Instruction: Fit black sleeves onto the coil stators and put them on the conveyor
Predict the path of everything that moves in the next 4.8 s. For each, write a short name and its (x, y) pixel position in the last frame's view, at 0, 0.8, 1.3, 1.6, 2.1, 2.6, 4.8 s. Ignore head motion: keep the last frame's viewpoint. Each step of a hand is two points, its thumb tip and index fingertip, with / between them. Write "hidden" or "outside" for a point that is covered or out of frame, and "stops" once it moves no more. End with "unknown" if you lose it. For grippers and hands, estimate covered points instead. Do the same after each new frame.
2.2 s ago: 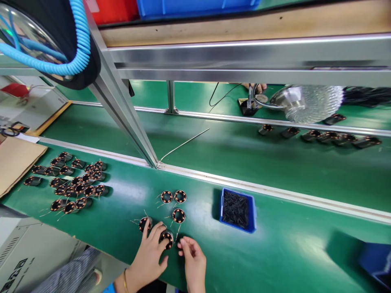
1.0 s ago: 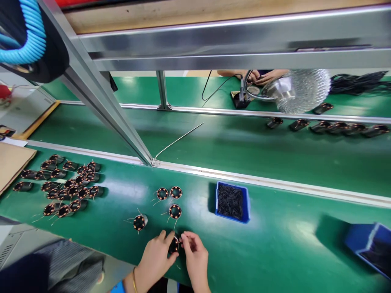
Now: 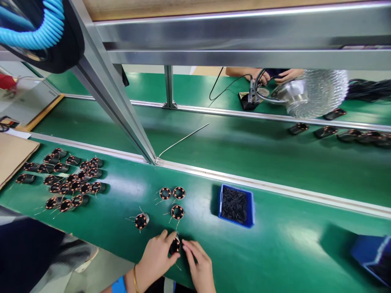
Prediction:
copper-wound coil stator: (175, 245) (175, 246) (165, 217) (165, 217) (165, 217) (165, 217) hidden
copper-wound coil stator: (142, 221) (142, 221) (144, 220) (151, 245) (168, 250) (169, 251) (147, 212)
small bunch of coil stators: (174, 199) (174, 199) (174, 199) (174, 199) (174, 199) (174, 199) (188, 131)
left hand: (174, 255)/(175, 233) (174, 254)/(175, 233) (142, 231)/(150, 212) (147, 255)/(154, 233) (169, 262)/(169, 239) (169, 258)/(169, 238) (90, 199)/(90, 190)
right hand: (186, 249)/(181, 242) (185, 258)/(181, 248) (189, 250)/(189, 245) (180, 249)/(177, 248) (179, 245)/(176, 244) (178, 254)/(174, 249) (172, 148)/(174, 145)

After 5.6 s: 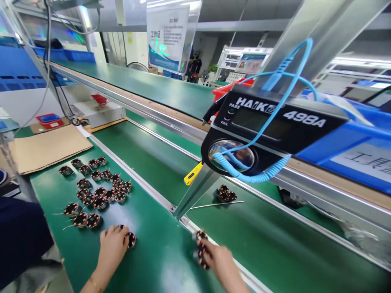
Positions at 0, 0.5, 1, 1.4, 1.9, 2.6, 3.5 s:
copper-wound coil stator: (203, 256) (212, 190) (238, 200) stops
copper-wound coil stator: (129, 240) (164, 275) outside outside outside outside outside
copper-wound coil stator: (119, 231) (144, 251) (173, 273) stops
right hand: (204, 252)/(196, 245) (216, 192)/(217, 188) outside outside outside outside outside

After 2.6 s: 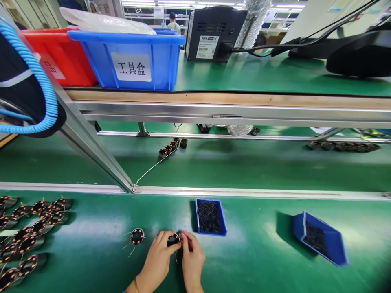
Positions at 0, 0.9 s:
right hand: (185, 237)/(183, 233) (184, 246)/(180, 241)

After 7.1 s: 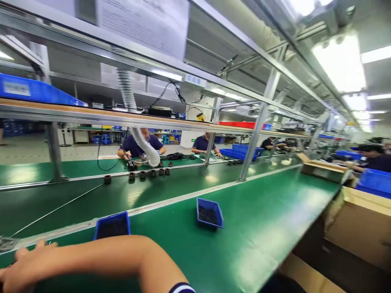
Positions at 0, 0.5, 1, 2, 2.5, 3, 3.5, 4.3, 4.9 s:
copper-wound coil stator: hidden hidden hidden (105, 288) outside outside outside outside outside

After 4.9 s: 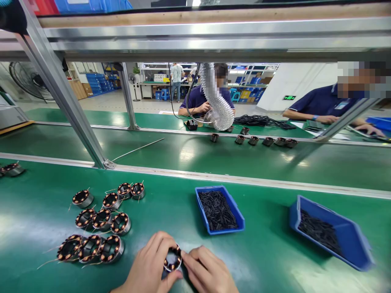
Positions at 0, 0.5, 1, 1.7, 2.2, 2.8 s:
copper-wound coil stator: (172, 258) (169, 196) stops
copper-wound coil stator: (138, 190) (134, 192) (157, 237) (177, 266) stops
left hand: (174, 271)/(173, 249) (167, 199)/(148, 185) (154, 247)/(160, 241) (169, 275)/(176, 276) (172, 277)/(176, 276) (173, 277)/(176, 276)

